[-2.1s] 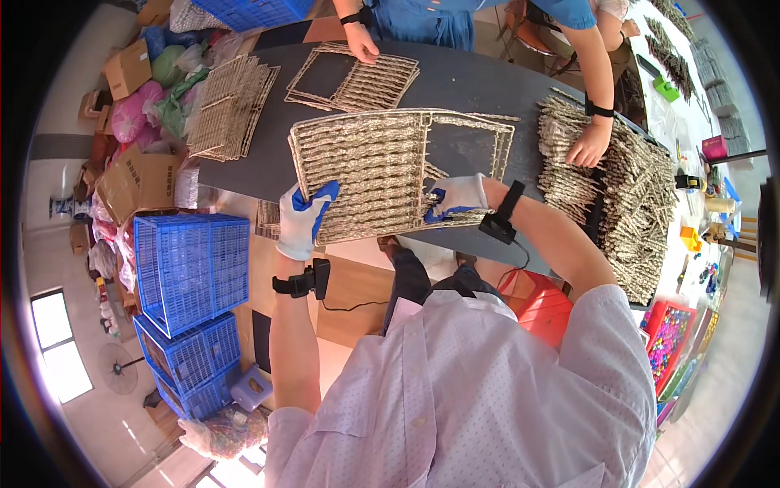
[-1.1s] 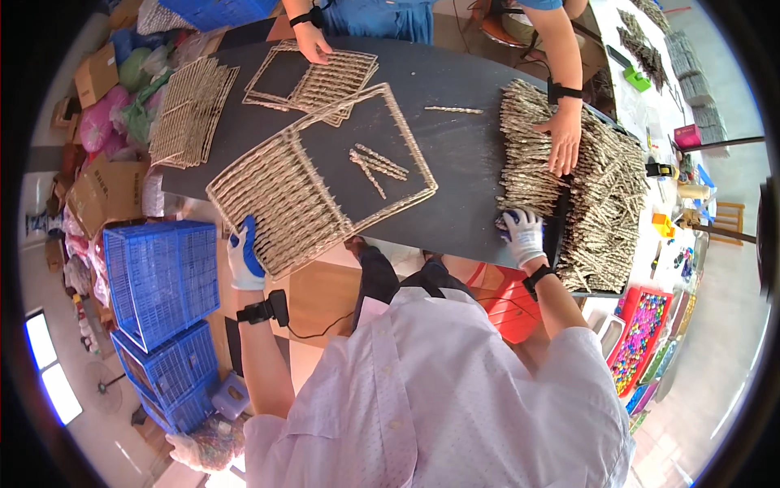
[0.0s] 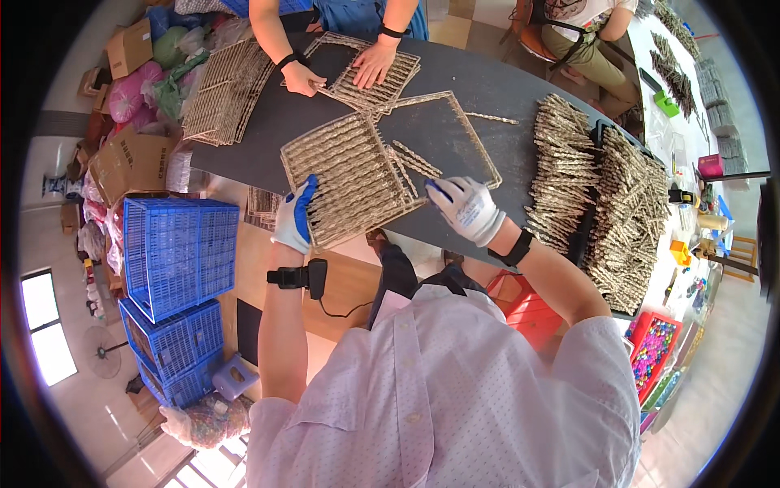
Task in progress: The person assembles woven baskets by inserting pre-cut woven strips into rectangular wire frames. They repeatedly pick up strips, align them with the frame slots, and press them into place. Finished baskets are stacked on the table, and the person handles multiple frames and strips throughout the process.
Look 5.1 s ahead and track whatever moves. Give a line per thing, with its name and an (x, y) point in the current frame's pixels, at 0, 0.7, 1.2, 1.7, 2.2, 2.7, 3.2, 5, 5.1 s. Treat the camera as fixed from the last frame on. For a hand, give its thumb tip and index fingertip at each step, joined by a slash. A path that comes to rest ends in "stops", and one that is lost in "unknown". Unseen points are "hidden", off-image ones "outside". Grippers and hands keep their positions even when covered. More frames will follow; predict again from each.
half-woven rectangular wire frame stack: (388, 166) (393, 153) (383, 159) (325, 175) (322, 195) (347, 191) (346, 192) (304, 218) (311, 217)
small bunch of woven strips: (412, 162) (412, 162) (412, 162) (412, 162) (412, 162) (412, 162) (412, 162) (428, 172) (439, 178)
left hand: (311, 181)/(318, 174) (318, 173)/(316, 161) (308, 181)/(312, 170) (264, 217)/(268, 208) (262, 235)/(263, 227) (287, 216)/(287, 204) (285, 215)/(285, 206) (246, 249)/(246, 241) (253, 249)/(251, 239)
right hand: (443, 205)/(431, 188) (444, 199)/(438, 182) (435, 205)/(426, 195) (481, 106)/(472, 97) (419, 129)/(424, 108) (384, 142)/(375, 128) (379, 141)/(375, 122) (432, 187)/(419, 166) (437, 190)/(428, 175)

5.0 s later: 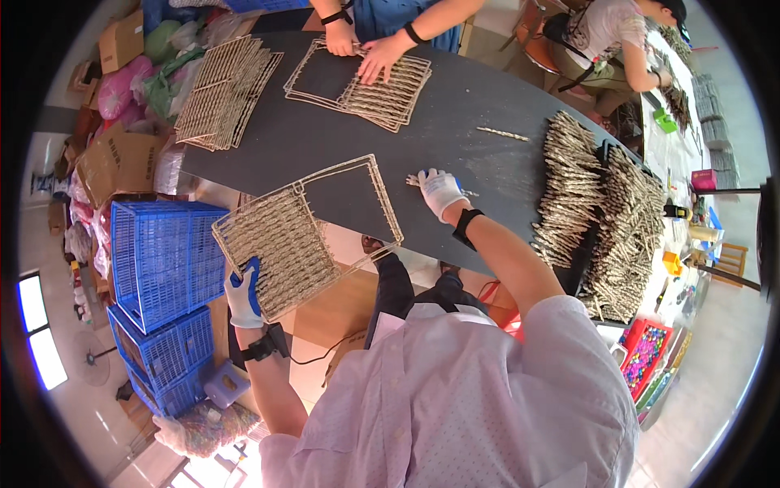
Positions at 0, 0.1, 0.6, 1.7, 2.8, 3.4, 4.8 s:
half-woven rectangular wire frame stack: (310, 232) (316, 229) (348, 209) (345, 177) (367, 203) (377, 213) (379, 210)
small bunch of woven strips: (439, 187) (451, 194) (552, 242) hidden hidden hidden hidden
left hand: (248, 264)/(248, 255) (256, 264)/(253, 253) (275, 235)/(277, 223) (404, 196)/(399, 193) (384, 216)/(358, 188) (386, 207)/(369, 190) (393, 189)/(369, 176)
right hand: (440, 201)/(428, 179) (445, 204)/(437, 188) (537, 238)/(533, 223) (406, 213)/(408, 188) (440, 208)/(436, 188) (446, 181)/(441, 194) (446, 207)/(452, 205)

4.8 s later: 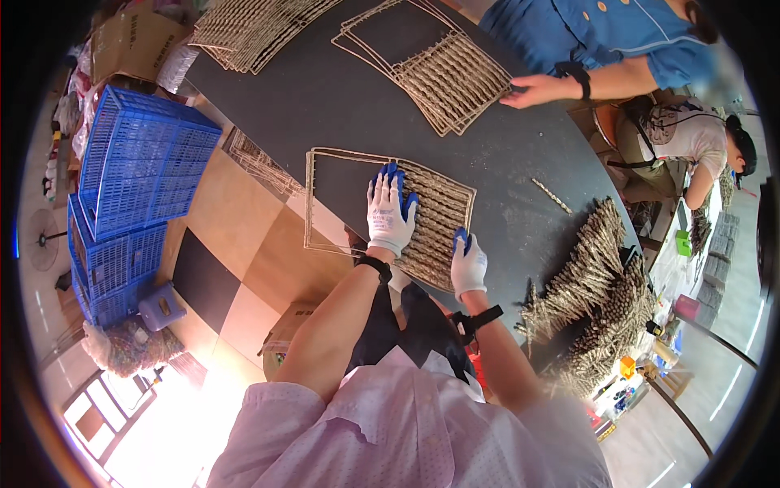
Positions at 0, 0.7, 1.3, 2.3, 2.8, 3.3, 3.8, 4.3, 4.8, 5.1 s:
left hand: (415, 197)/(394, 171) (412, 197)/(395, 172) (400, 191)/(382, 167) (395, 202)/(373, 193) (389, 194)/(398, 187) (393, 197)/(380, 195) (397, 202)/(388, 199) (403, 206)/(384, 194) (399, 196)/(378, 191) (399, 184)/(385, 193)
right hand: (459, 238)/(465, 236) (457, 242)/(467, 238) (450, 240)/(462, 236) (413, 206)/(416, 179) (420, 209)/(425, 183) unknown

